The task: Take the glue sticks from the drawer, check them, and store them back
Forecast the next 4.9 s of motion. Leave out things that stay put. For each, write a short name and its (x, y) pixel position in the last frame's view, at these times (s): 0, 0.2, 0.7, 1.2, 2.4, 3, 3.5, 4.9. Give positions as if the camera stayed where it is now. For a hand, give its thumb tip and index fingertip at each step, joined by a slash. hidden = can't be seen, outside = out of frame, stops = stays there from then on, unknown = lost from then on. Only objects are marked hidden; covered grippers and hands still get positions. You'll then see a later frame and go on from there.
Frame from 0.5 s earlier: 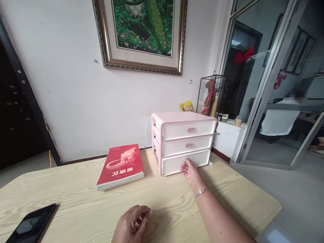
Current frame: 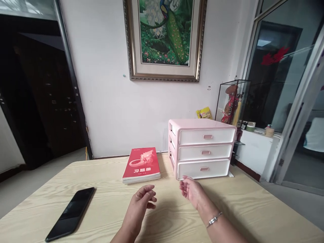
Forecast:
left hand: (154, 190)/(154, 188) (150, 180)/(147, 164) (109, 183)/(99, 138) (122, 168)/(117, 138) (124, 171)/(115, 139) (121, 200)/(112, 153) (138, 204)/(139, 197) (136, 206)/(139, 206)
right hand: (182, 180)/(182, 176) (165, 181)/(164, 164) (158, 170)/(159, 135) (157, 160)/(159, 136) (159, 163)/(162, 135) (175, 197)/(172, 152) (197, 181)/(197, 182) unknown

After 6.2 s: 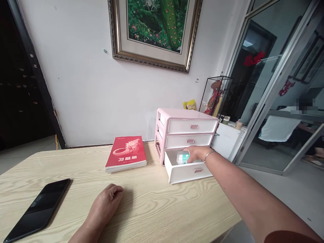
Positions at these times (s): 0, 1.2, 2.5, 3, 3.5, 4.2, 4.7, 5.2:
clear plastic hinged box: (184, 157) (176, 217) (176, 217) (156, 199) (155, 195) stops
green and white glue stick: hidden (172, 208) (170, 208) (153, 192) (153, 191) stops
green and white glue stick: hidden (173, 217) (171, 217) (155, 199) (153, 196) hidden hidden (153, 196)
green and white glue stick: hidden (175, 228) (173, 226) (156, 206) hidden hidden hidden (156, 202)
left hand: (120, 191)/(124, 192) (120, 195)/(124, 195) (153, 232)/(154, 207) (148, 217)/(150, 207) (149, 216)/(151, 205) (150, 215)/(152, 203) (150, 213)/(152, 202) (152, 212)/(151, 197)
right hand: (188, 162)/(183, 152) (188, 191)/(185, 184) (191, 242)/(183, 216) (166, 208)/(161, 198) (162, 209)/(156, 195) (162, 207)/(155, 193) (161, 205)/(155, 192) unknown

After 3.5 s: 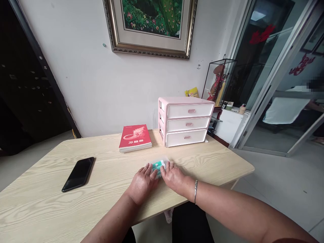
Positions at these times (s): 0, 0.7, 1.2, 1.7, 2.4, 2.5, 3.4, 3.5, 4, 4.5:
clear plastic hinged box: (160, 167) (160, 167) (159, 166) (160, 167) (160, 167) (160, 167) (160, 168) (161, 168) (160, 168) (167, 173)
green and white glue stick: (158, 164) (158, 164) (157, 164) (156, 163) (158, 163) (158, 164) (157, 164) (158, 164) (157, 165) (164, 169)
green and white glue stick: (158, 168) hidden hidden (159, 167) (159, 167) (159, 167) (159, 168) (160, 168) (159, 168) (166, 173)
green and white glue stick: hidden hidden hidden (161, 171) hidden hidden hidden hidden (160, 172) (167, 179)
left hand: (155, 179)/(157, 172) (157, 178)/(158, 171) (156, 177)/(157, 170) (157, 176)/(157, 167) (157, 177)/(156, 166) (158, 178)/(156, 166) (150, 183)/(157, 165) (150, 184)/(157, 166) (156, 175)/(155, 164) (156, 156)/(158, 159)

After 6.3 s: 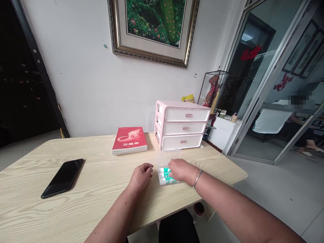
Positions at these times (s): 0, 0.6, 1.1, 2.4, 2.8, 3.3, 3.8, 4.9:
green and white glue stick: (166, 170) (166, 170) (167, 169) (150, 163) (146, 164) (140, 163) (133, 160) (135, 160)
green and white glue stick: (167, 175) (167, 175) (167, 175) (166, 171) (161, 164) (145, 167) (138, 164) (131, 164)
green and white glue stick: (168, 181) (168, 181) (168, 181) (168, 181) (168, 181) (166, 179) (168, 179) (131, 172)
left hand: (151, 169)/(154, 168) (154, 169)/(156, 172) (157, 174)/(161, 172) (157, 165)/(153, 167) (154, 162)/(151, 164) (149, 160)/(146, 162) (142, 162)/(136, 162) (132, 164)/(133, 163)
right hand: (170, 174)/(171, 172) (168, 174)/(170, 170) (173, 169)/(169, 163) (171, 174)/(168, 172) (163, 170)/(161, 169) (165, 183)/(163, 176) (169, 187)/(167, 176) (135, 175)/(132, 170)

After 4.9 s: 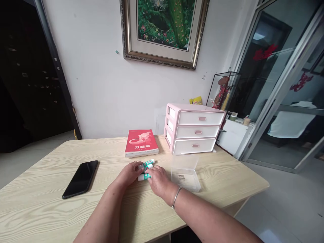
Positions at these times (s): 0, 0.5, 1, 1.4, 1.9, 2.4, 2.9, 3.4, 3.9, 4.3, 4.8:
clear plastic hinged box: (185, 180) (196, 178) (203, 173) stops
green and white glue stick: (148, 163) (147, 164) (147, 163) (148, 163) (149, 161) (149, 161) (148, 163) (155, 173) stops
green and white glue stick: (144, 168) (145, 170) (145, 169) (146, 168) (147, 166) (148, 165) (146, 166) (149, 172) (150, 175) stops
green and white glue stick: (146, 177) (149, 176) (149, 176) (149, 175) (149, 175) (149, 175) (154, 178) (160, 161) (159, 157) (153, 159) (148, 159)
small white glue stick cap: hidden hidden hidden hidden hidden hidden hidden hidden (157, 152) (153, 156) (149, 155)
right hand: (148, 179)/(145, 175) (181, 182)/(174, 180) (186, 176)/(179, 172) (157, 166)/(152, 160) (153, 172)/(149, 168) (156, 168)/(153, 163) (154, 184)/(149, 181) (158, 164)/(156, 159) (158, 155)/(156, 152) (153, 159)/(153, 155) (154, 162)/(152, 159)

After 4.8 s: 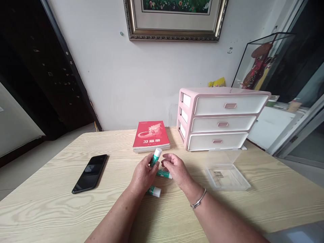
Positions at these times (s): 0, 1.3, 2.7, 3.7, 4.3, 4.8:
green and white glue stick: (164, 174) (166, 197) (158, 197) stops
green and white glue stick: (154, 159) (150, 175) (159, 171) (156, 178) (150, 159) (153, 155)
small white glue stick cap: (158, 153) (157, 175) (164, 168) (175, 166) (169, 162) (168, 164)
left hand: (158, 162)/(158, 155) (153, 181)/(148, 183) (160, 175)/(159, 169) (163, 180)/(161, 185) (151, 161)/(153, 156) (150, 159)/(154, 152)
right hand: (163, 161)/(162, 156) (165, 180)/(166, 179) (163, 158)/(163, 166) (177, 159)/(173, 163) (171, 157)/(170, 158) (169, 161)/(169, 160)

